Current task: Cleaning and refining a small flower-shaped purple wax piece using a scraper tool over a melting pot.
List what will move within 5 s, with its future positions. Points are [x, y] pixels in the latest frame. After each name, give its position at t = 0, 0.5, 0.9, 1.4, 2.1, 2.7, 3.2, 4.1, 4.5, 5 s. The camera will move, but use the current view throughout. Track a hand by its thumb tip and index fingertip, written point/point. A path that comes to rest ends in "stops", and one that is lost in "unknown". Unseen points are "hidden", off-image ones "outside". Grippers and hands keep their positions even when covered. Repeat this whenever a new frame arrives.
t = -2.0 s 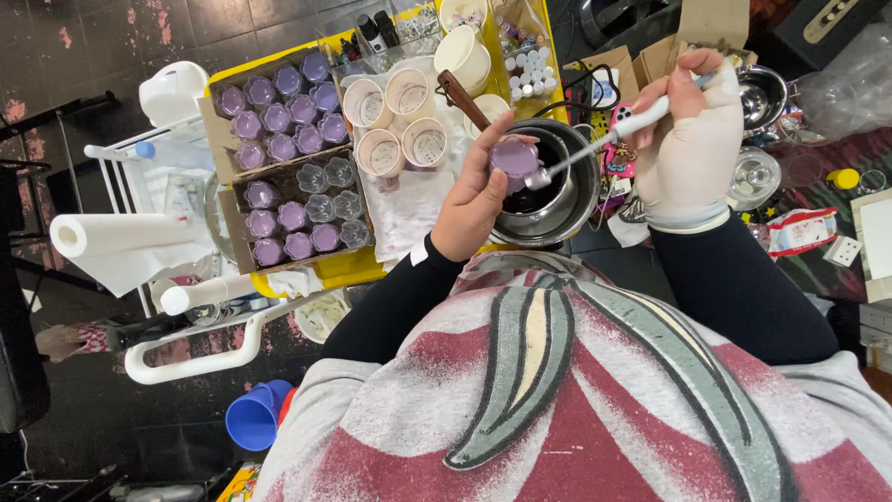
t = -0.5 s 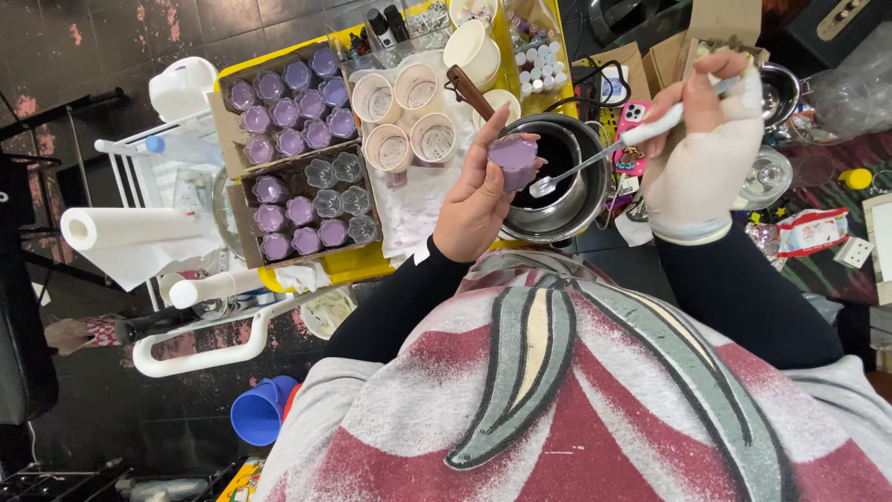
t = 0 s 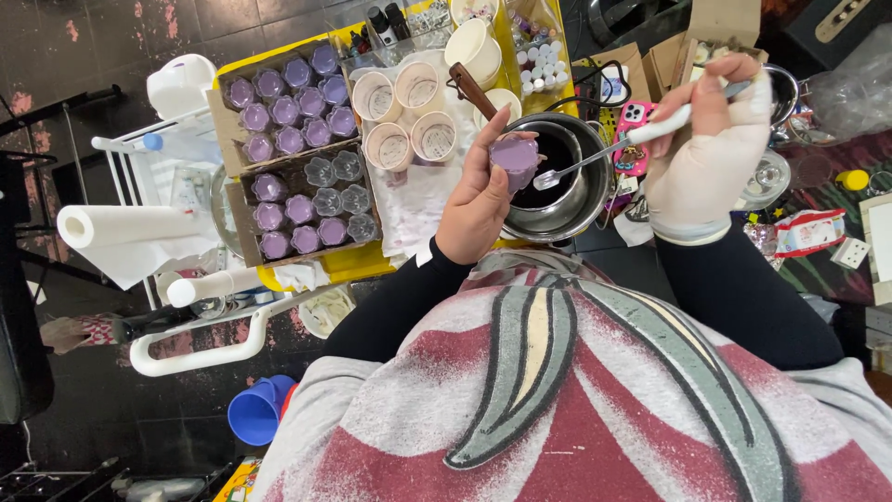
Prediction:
small flower-shaped cup of purple wax: [514, 159] [513, 159] [513, 160] [517, 166] [507, 170] [516, 173] [515, 173] [520, 173] [511, 174] [508, 178]
white-handled metal scraper tool: [634, 137] [624, 146] [632, 134] [632, 130] [657, 134] [627, 151] [623, 152] [622, 148] [695, 129] [683, 151]
left hand: [501, 166]/[505, 113] [500, 168]/[508, 120] [503, 171]/[509, 122] [496, 169]/[512, 121] [471, 161]/[508, 126] [488, 174]/[519, 137] [489, 175]/[517, 137] [500, 173]/[523, 139] [462, 149]/[521, 143] [469, 157]/[532, 152]
right hand: [711, 82]/[708, 79] [695, 83]/[690, 86] [708, 71]/[704, 74] [707, 69]/[706, 72] [740, 80]/[737, 81] [699, 96]/[698, 99] [692, 97]/[687, 101] [700, 89]/[695, 97] [789, 90]/[787, 88] [765, 115]/[770, 104]

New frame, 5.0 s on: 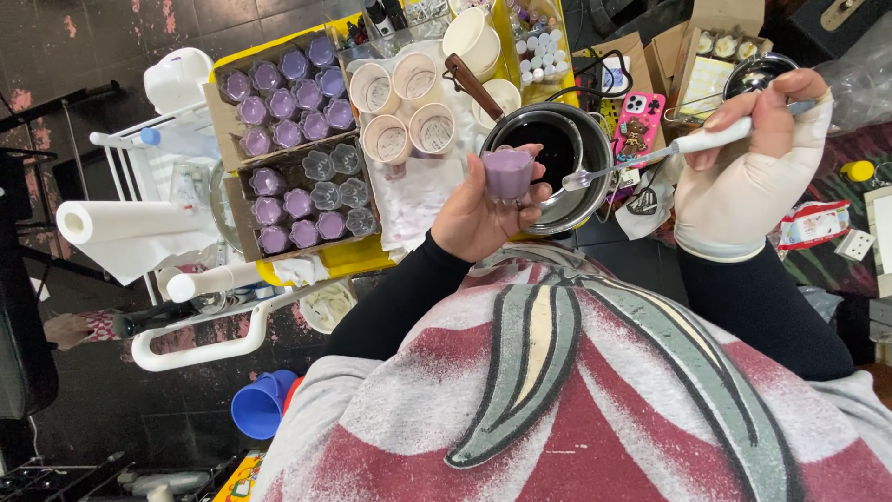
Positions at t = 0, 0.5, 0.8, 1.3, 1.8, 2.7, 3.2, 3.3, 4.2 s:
small flower-shaped cup of purple wax: [507, 173] [504, 171] [515, 175] [513, 183] [516, 181] [510, 177] [513, 192] [514, 192] [512, 183]
white-handled metal scraper tool: [686, 145] [684, 143] [652, 155] [641, 167] [580, 214] [554, 214] [556, 191] [552, 182] [539, 213]
left hand: [467, 152]/[532, 146] [465, 144]/[526, 149] [476, 155]/[528, 146] [469, 144]/[518, 165] [481, 137]/[522, 159] [502, 142]/[522, 158] [506, 155]/[521, 171] [506, 153]/[519, 169] [505, 145]/[519, 162]
right hand: [770, 107]/[775, 97] [771, 108]/[769, 103] [727, 103]/[729, 101] [755, 151]/[736, 135] [615, 273]/[631, 249] [571, 299]/[581, 268] [578, 187]/[578, 195] [582, 178]/[583, 180] [556, 299]/[564, 269]

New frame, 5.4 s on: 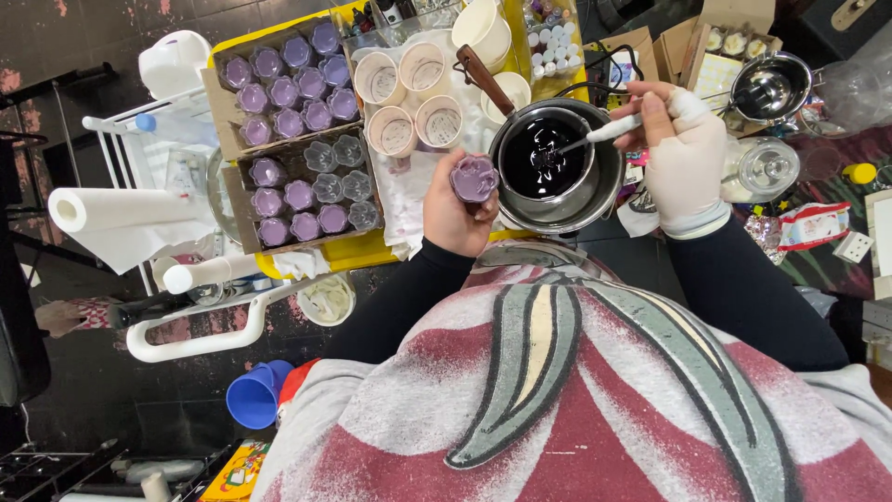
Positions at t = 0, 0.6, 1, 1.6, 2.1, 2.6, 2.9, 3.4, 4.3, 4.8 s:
small flower-shaped cup of purple wax: [474, 179] [474, 186] [476, 187] [482, 188] [499, 187] [528, 160] [540, 149] [550, 159] [544, 183] [542, 175]
white-handled metal scraper tool: [596, 135] [592, 144] [592, 152] [618, 159] [658, 162] [696, 157] [680, 159] [606, 190] [577, 169] [568, 193]
left hand: [456, 152]/[480, 161] [457, 159]/[482, 168] [459, 159]/[483, 170] [468, 162]/[489, 170] [482, 156]/[505, 170] [504, 137]/[532, 144] [520, 117]/[554, 144] [538, 129]/[563, 142] [540, 148]/[551, 170] [541, 140]/[553, 157]
right hand: [649, 98]/[629, 87] [642, 137]/[628, 142] [642, 140]/[632, 140] [669, 161]/[658, 151] [746, 165]/[707, 171] [807, 175]/[763, 166] [747, 190]/[746, 200] [622, 245]/[622, 240] [618, 171]/[583, 168] [600, 242]/[573, 234]

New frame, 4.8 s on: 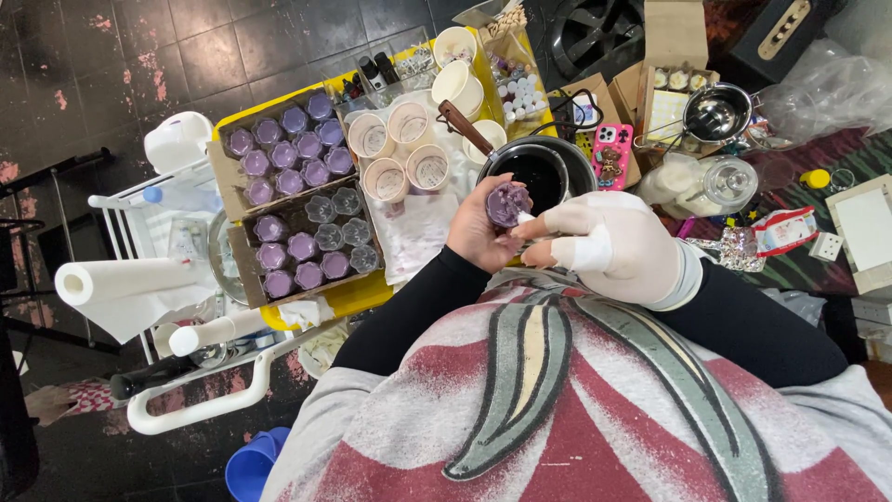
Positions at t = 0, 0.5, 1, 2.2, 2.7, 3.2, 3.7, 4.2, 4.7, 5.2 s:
small flower-shaped cup of purple wax: [507, 204] [509, 201] [504, 189] [506, 172] [483, 190] [469, 206] [467, 212] [465, 203] [470, 195] [493, 186]
white-handled metal scraper tool: [524, 219] [539, 202] [561, 191] [549, 198] [557, 169] [556, 172] [569, 164] [603, 155] [619, 144] [557, 206]
left hand: [503, 172]/[515, 186] [497, 169]/[521, 187] [478, 157]/[501, 174] [509, 143]/[502, 165] [471, 154]/[489, 170] [457, 172]/[475, 186] [456, 179]/[471, 193] [446, 171]/[474, 186] [444, 176]/[474, 181] [475, 158]/[510, 174]
right hand: [559, 260]/[532, 255] [596, 228]/[558, 228] [596, 218]/[590, 221] [575, 231]/[557, 224] [582, 157]/[570, 146] [586, 154]/[574, 153] [612, 138]/[603, 132] [650, 129]/[653, 98] [688, 119]/[693, 92] [604, 249]/[596, 247]

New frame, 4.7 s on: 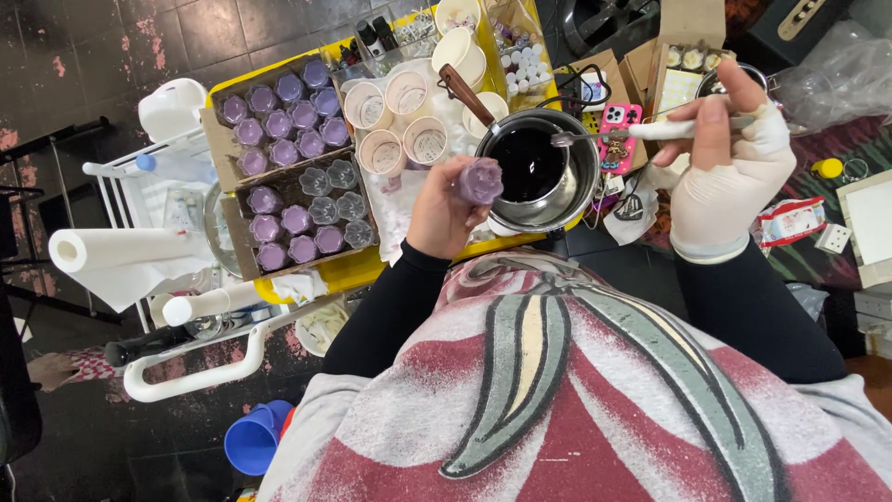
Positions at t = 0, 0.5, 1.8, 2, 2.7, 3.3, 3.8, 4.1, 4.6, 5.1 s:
small flower-shaped cup of purple wax: [479, 181] [504, 172] [508, 192] [508, 181] [509, 172] [496, 171] [464, 177] [465, 181] stops
white-handled metal scraper tool: [638, 131] [571, 195] [532, 176] [535, 167] [532, 198] [581, 170] [580, 157] [574, 151] [550, 170] [577, 154]
left hand: [453, 161]/[484, 166] [486, 143]/[522, 160] [494, 153]/[506, 156] [475, 145]/[512, 161] [491, 137]/[510, 152] [474, 138]/[500, 155] [441, 150]/[469, 161] [440, 153]/[468, 166] stops
right hand: [714, 105]/[720, 76] [617, 240]/[610, 238] [573, 172]/[556, 178] [574, 166]/[565, 173] [573, 266]/[542, 249] [643, 223]/[632, 213] [626, 152]/[605, 165] [606, 151]/[591, 155] [569, 175]/[563, 178] [608, 111]/[592, 133]

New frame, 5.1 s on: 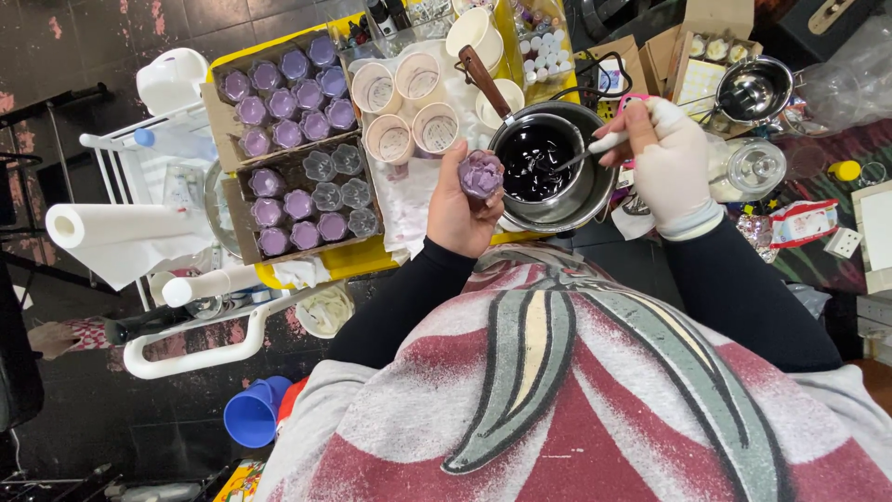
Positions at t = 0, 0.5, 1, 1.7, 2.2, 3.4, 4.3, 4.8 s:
small flower-shaped cup of purple wax: [481, 174] [479, 175] [478, 178] [477, 178] [519, 164] [516, 147] [518, 155] [517, 167]
white-handled metal scraper tool: [596, 146] [598, 139] [632, 145] [672, 145] [659, 165] [616, 187] [576, 203] [561, 166]
left hand: [457, 142]/[487, 157] [455, 145]/[485, 156] [456, 146]/[483, 158] [454, 147]/[483, 159] [497, 141]/[531, 151] [501, 106]/[519, 132] [509, 122]/[532, 138] [510, 127]/[525, 142]
right hand: [633, 103]/[613, 125] [641, 110]/[621, 131] [705, 128]/[672, 141] [725, 105]/[717, 87] [764, 214]/[708, 183] [648, 248]/[642, 220] [580, 283]/[590, 246] [588, 191]/[589, 191]

